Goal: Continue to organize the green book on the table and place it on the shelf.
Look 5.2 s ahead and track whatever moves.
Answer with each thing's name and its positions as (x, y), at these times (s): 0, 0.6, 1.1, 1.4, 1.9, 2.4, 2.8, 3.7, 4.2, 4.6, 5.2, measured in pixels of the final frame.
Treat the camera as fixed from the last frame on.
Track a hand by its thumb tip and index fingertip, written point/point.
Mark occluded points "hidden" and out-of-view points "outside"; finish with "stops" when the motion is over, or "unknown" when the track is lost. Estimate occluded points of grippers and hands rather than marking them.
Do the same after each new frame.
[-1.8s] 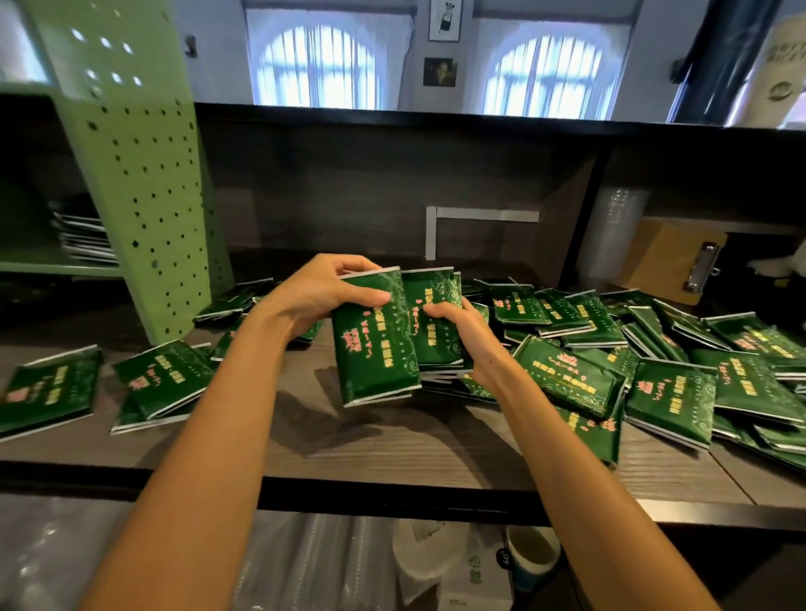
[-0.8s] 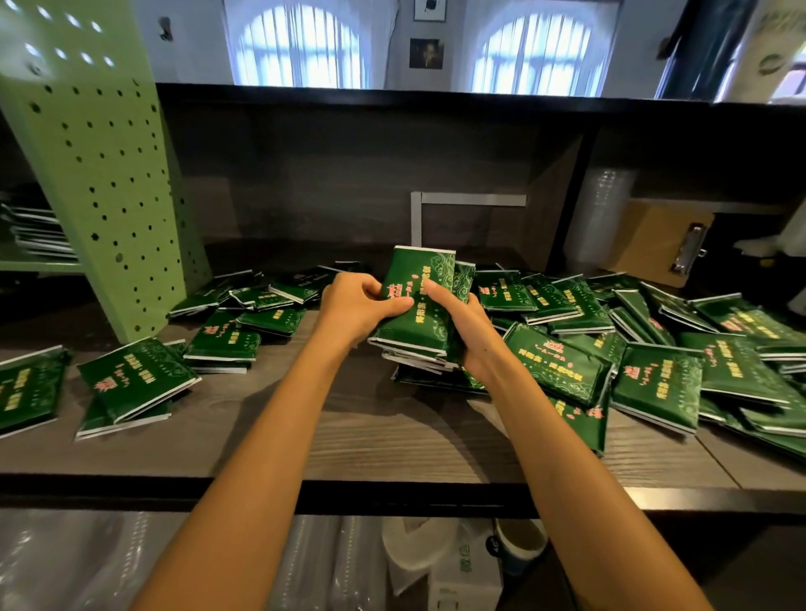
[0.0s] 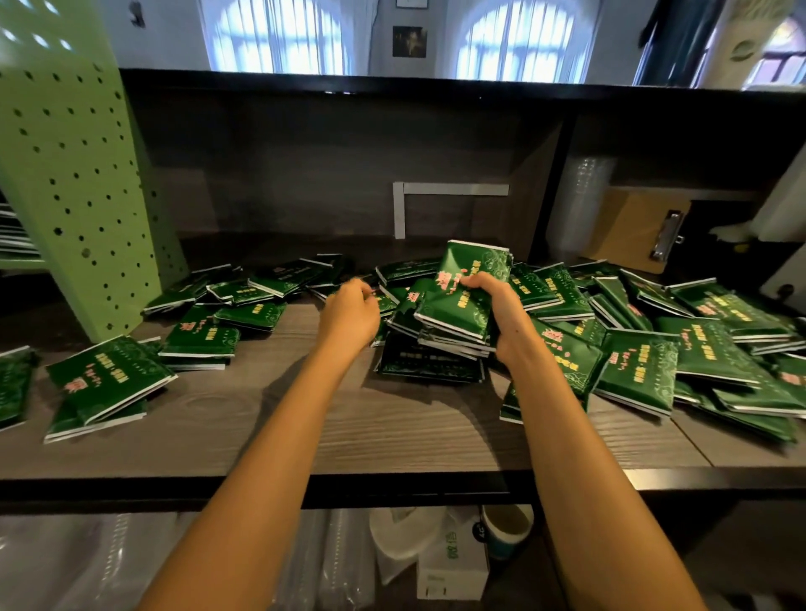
stack of green booklets: (461, 305) (451, 301) (422, 310) (400, 306) (375, 317) (383, 328) (369, 332) (381, 358) (377, 378) (386, 359) (382, 357)
green booklet: (462, 289) (453, 287) (423, 297) (398, 294) (373, 304) hidden hidden hidden hidden hidden hidden
green booklet: (428, 360) (392, 349) (316, 343) (272, 312) (268, 277) (355, 311) (352, 344) (368, 382) (363, 414) (371, 388) (369, 384)
left hand: (371, 297)/(377, 298) (360, 333)/(346, 325) (274, 325)/(284, 321) (232, 312)/(231, 305) (231, 299)/(228, 289) (345, 334)/(317, 313) (348, 303)/(317, 283) (352, 290)/(343, 268) (427, 324)/(407, 266) (391, 275)/(373, 233) (351, 283)/(379, 294)
right hand: (452, 277)/(455, 286) (445, 280)/(441, 289) (408, 287)/(435, 287) (377, 283)/(422, 276) (357, 292)/(420, 291) (398, 272)/(413, 289) (354, 353)/(403, 284) (386, 375)/(417, 292) (366, 384)/(430, 302) (368, 379)/(409, 298) (367, 383)/(400, 308)

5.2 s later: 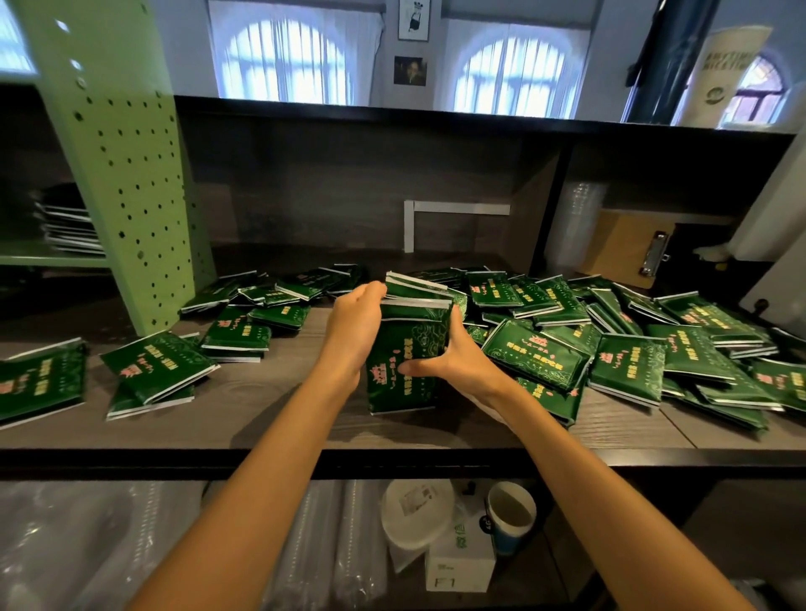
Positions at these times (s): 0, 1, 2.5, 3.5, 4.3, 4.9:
stack of green booklets: (408, 349) (407, 352) (405, 353) (413, 348) (394, 330) (358, 235)
green booklet: (405, 364) (403, 366) (402, 367) (411, 363) (392, 340) (357, 227)
left hand: (384, 283)/(407, 293) (396, 284)/(409, 287) (400, 279)/(408, 274) (429, 331)/(379, 258) (398, 332)/(379, 293) (344, 217)/(339, 213)
right hand: (393, 372)/(421, 308) (394, 373)/(420, 306) (400, 370)/(425, 300) (411, 380)/(429, 318) (392, 369)/(405, 303) (362, 255)/(358, 231)

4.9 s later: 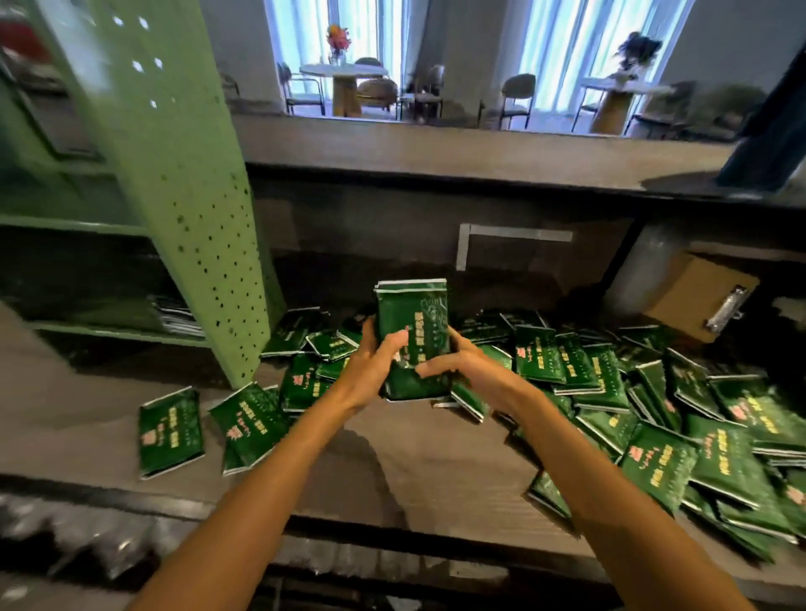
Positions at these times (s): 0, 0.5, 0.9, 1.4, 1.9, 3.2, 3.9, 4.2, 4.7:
stack of green booklets: (413, 338) (214, 350) (46, 338) (68, 284) (133, 293) stops
green booklet: (413, 338) (217, 341) (62, 327) (94, 274) hidden hidden hidden hidden hidden
left hand: (402, 333)/(397, 316) (216, 336)/(219, 347) (64, 336)/(77, 332) (85, 267)/(108, 278) (139, 274)/(172, 284) (69, 257)/(91, 266) (328, 383)/(334, 376) (339, 395)/(336, 388) (307, 426)/(265, 390)
right hand: (416, 378)/(413, 331) (226, 362)/(234, 353) (60, 327)/(106, 347) (168, 312)/(177, 363) (182, 324)/(195, 357) (212, 349)/(227, 364) (386, 402)/(398, 399) (401, 402)/(403, 400) (353, 401)/(349, 386)

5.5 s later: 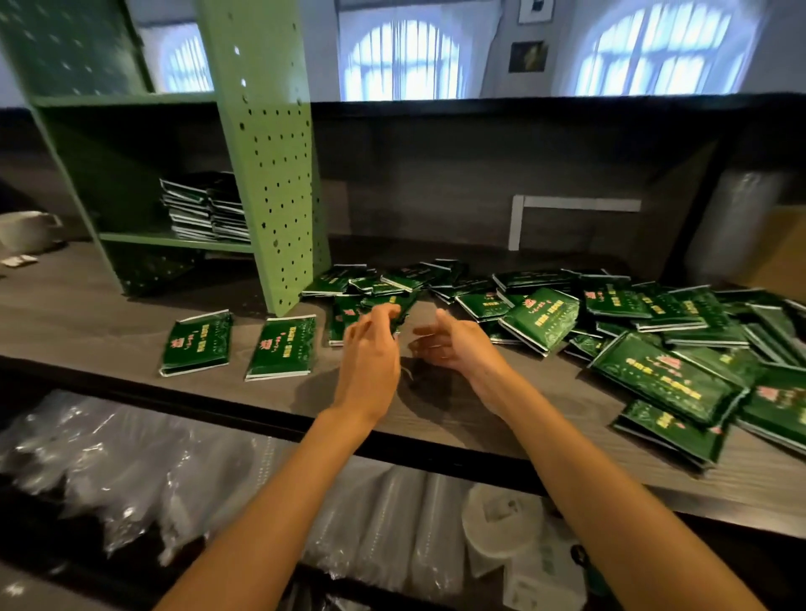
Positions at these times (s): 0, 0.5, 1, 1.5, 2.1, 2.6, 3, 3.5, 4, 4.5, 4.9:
green booklet: (384, 315) (420, 336) (397, 331) (409, 329) hidden hidden hidden hidden hidden hidden hidden
green booklet: (282, 346) (282, 346) (300, 345) (322, 327) (397, 327) (351, 322) (287, 333) (314, 334) (364, 335) (445, 326) (484, 314)
green booklet: (198, 343) (198, 343) (198, 343) (198, 343) (198, 343) (198, 343) (199, 335) (226, 343) (303, 307) (416, 298) (446, 305)
left hand: (390, 337)/(394, 313) (363, 323)/(367, 320) (312, 343)/(271, 324) (313, 307)/(304, 306) (374, 306)/(365, 303) (275, 311)/(273, 289) (247, 350)/(200, 338) (237, 363)/(237, 345) (277, 340)/(269, 262) (423, 313)/(423, 297) (452, 324)/(415, 292)
right hand: (436, 311)/(412, 335) (426, 331)/(419, 326) (403, 322)/(396, 324) (415, 321)/(411, 313) (409, 310)/(395, 312) (356, 321)/(355, 310) (295, 329)/(295, 319) (319, 329)/(323, 321) (362, 328)/(374, 321) (434, 317)/(429, 306) (476, 294)/(480, 288)

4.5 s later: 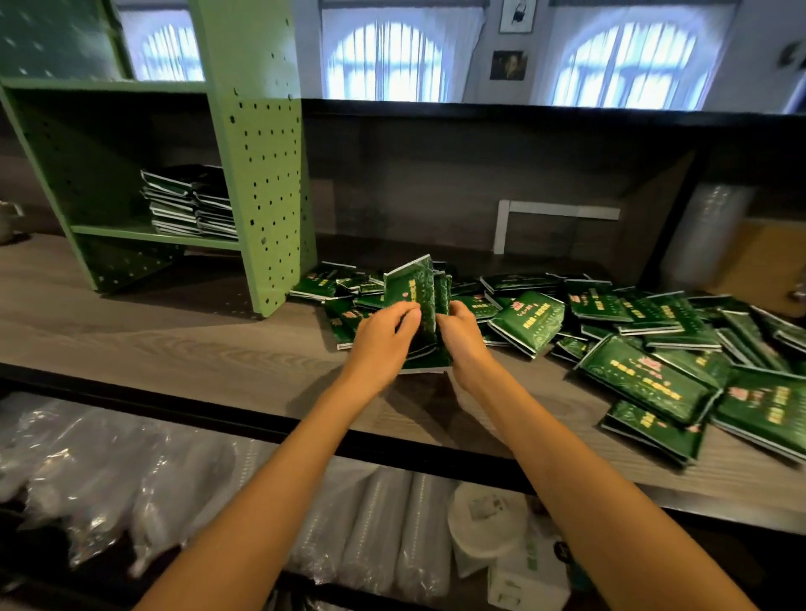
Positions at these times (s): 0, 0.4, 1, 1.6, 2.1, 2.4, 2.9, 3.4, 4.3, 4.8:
green booklet: (438, 328) (478, 315) hidden hidden hidden hidden hidden hidden hidden hidden
green booklet: (411, 300) (440, 306) (468, 314) (467, 317) (466, 321) (471, 324) hidden hidden hidden hidden
green booklet: (353, 321) (353, 321) (353, 321) (366, 322) (372, 313) (424, 292) (456, 318) (456, 317) hidden hidden
green booklet: hidden (359, 325) (359, 325) (359, 325) (359, 325) (359, 325) (359, 325) (365, 323) (465, 300) (468, 305)
left hand: (417, 314)/(417, 298) (445, 326)/(408, 294) (441, 326)/(437, 298) (386, 318)/(372, 318) (357, 300)/(363, 285) (407, 292)/(419, 283) (418, 307)/(420, 293) (374, 329)/(335, 307) (444, 294)/(434, 282) (400, 289)/(397, 271)
right hand: (427, 318)/(422, 308) (469, 296)/(471, 290) (461, 326)/(467, 296) (461, 321)/(467, 304) (461, 322)/(465, 306) (465, 315)/(471, 309) (460, 314)/(467, 306) (458, 307)/(473, 301) (474, 302)/(476, 304) (466, 307)/(478, 303)

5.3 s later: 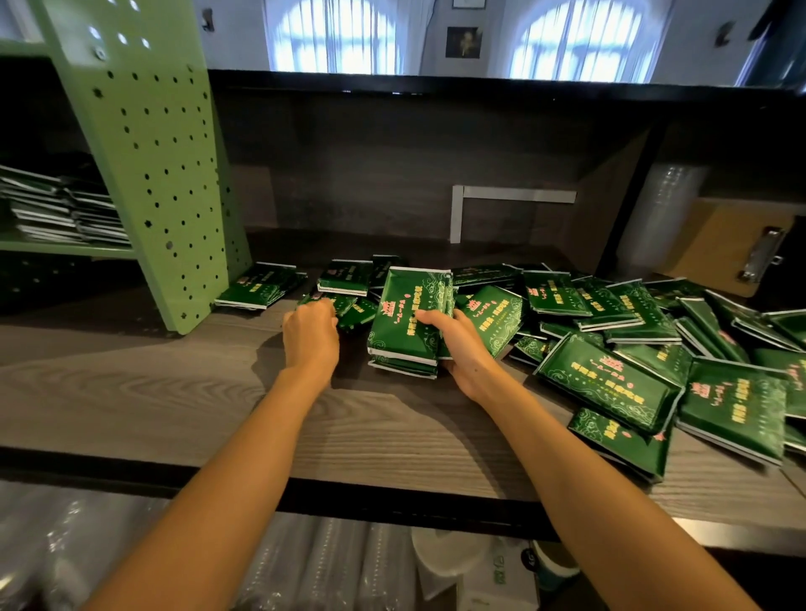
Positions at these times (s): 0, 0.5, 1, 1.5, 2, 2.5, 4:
green booklet: (411, 314) (412, 315) (417, 315) (436, 312) hidden hidden hidden
green booklet: (350, 312) (343, 336) (321, 306) (390, 317) (432, 311) (432, 313) hidden
green booklet: (307, 306) (307, 306) (307, 306) (307, 306) (307, 306) (338, 319) (403, 322)
left hand: (324, 314)/(328, 314) (341, 328)/(308, 321) (312, 288)/(314, 294) (369, 293)/(376, 294) (348, 301)/(351, 297) (355, 325)/(340, 352) (391, 318)/(379, 294)
right hand: (414, 310)/(434, 302) (416, 309)/(434, 301) (421, 307)/(448, 299) (427, 279)/(442, 291) (426, 297)/(449, 295) (428, 297)/(449, 296) (411, 307)/(449, 282)

